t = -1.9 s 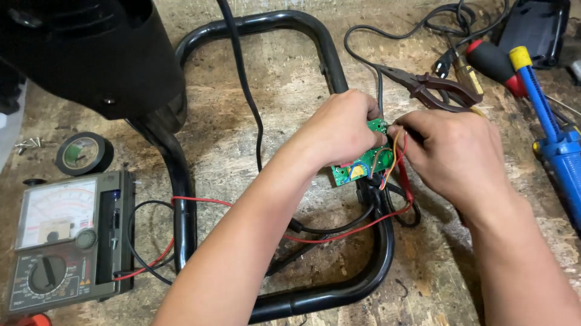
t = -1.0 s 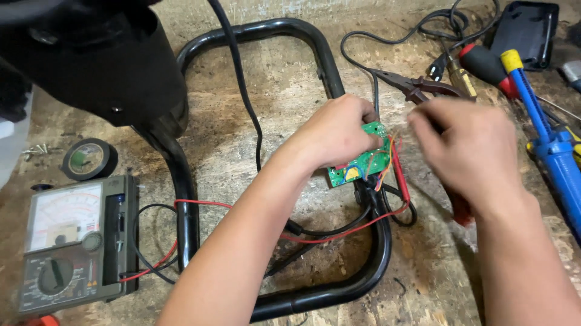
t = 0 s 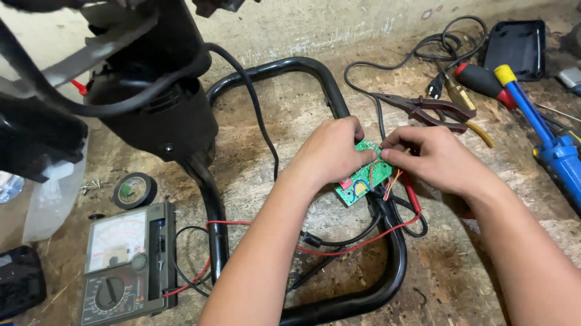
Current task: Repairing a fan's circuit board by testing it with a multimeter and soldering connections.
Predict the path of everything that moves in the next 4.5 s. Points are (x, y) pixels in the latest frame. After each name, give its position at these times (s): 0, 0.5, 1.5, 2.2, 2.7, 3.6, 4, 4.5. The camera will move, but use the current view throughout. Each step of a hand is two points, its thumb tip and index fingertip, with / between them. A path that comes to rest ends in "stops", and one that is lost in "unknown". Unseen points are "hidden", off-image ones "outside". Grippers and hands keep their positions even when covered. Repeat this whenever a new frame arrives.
green circuit board: (363, 174) (384, 164) (391, 163) (389, 163) (387, 167) (392, 201) (398, 207) (404, 208)
left hand: (377, 157)/(360, 139) (394, 152)/(390, 123) (390, 154)/(397, 135) (391, 151)/(401, 139) (391, 171)/(408, 158) (405, 203)/(418, 184) (411, 204)/(420, 184) (428, 207)/(431, 195)
right hand: (383, 155)/(386, 157) (417, 105)/(411, 120) (382, 159)/(395, 153) (382, 158)/(375, 143) (382, 160)/(378, 152) (380, 142)/(387, 143) stops

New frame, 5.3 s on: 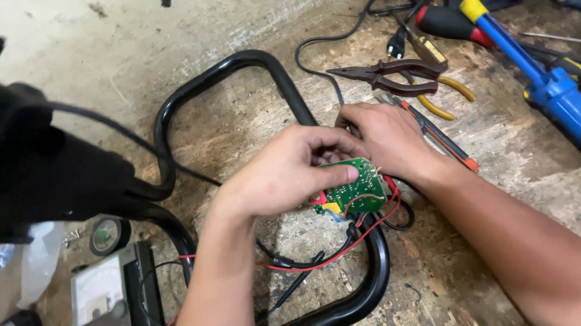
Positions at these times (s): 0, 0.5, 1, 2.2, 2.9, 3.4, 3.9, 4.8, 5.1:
green circuit board: (350, 188) (323, 191) (310, 199) (289, 195) outside stops
orange solder spool: hidden hidden hidden hidden outside outside outside (303, 174) (279, 157)
orange-handled soldering iron: hidden hidden hidden hidden hidden hidden hidden (362, 108) (404, 73)
left hand: (357, 177)/(369, 162) (350, 160)/(358, 152) (351, 162)/(355, 151) (322, 163)/(323, 137) (380, 189)/(381, 168) outside outside (318, 166)/(314, 155) (285, 153)/(286, 149)
right hand: (338, 139)/(353, 131) (345, 150)/(351, 133) (339, 136)/(355, 133) (379, 67)/(373, 65) outside unknown

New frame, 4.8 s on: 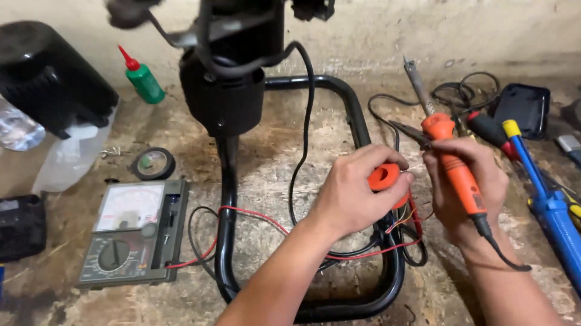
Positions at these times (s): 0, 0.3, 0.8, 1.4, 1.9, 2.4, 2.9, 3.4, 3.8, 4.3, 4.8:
green circuit board: (392, 280) (392, 280) (392, 280) (358, 181) (372, 182) (365, 193) (367, 193) (386, 201) (383, 199) (377, 191) (364, 192)
orange solder spool: (387, 181) (362, 163) (362, 166) (369, 177) (366, 177) (359, 175) (362, 177) (366, 180) (364, 178) (359, 178) (363, 181)
orange-handled soldering iron: (449, 154) (492, 143) (561, 146) outside (558, 150) (564, 146) (567, 149) (564, 145) (561, 145) stops
left hand: (410, 179)/(404, 170) (373, 161)/(373, 159) (370, 166)/(364, 160) (378, 178)/(375, 171) (377, 179)/(372, 183) (372, 179)/(371, 179) (378, 191)/(364, 170) (385, 195)/(367, 185) (383, 170)/(366, 174) (366, 173)/(369, 178) (364, 183)/(369, 179)
right hand: (427, 157)/(438, 149) (476, 143)/(493, 134) outside outside outside outside outside outside outside outside outside

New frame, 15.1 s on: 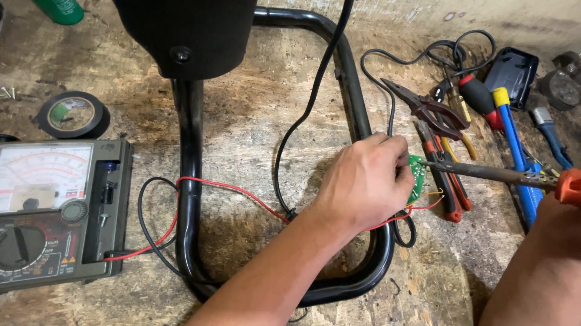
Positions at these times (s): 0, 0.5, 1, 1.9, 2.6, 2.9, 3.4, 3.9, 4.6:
green circuit board: (412, 179) (412, 180) (410, 177) (402, 178) (426, 172) (421, 147) (422, 136) (425, 135) (417, 137)
orange and black utility knife: (438, 177) (438, 177) (438, 177) (438, 177) (438, 177) (449, 198) (472, 145) (458, 160) (452, 159)
left hand: (403, 172)/(397, 174) (403, 166)/(397, 167) (397, 160)/(393, 163) (387, 172)/(399, 146) (431, 161)/(414, 143) (414, 138)/(403, 126) (414, 129)/(409, 110) (418, 129)/(414, 109) (412, 130)/(405, 108)

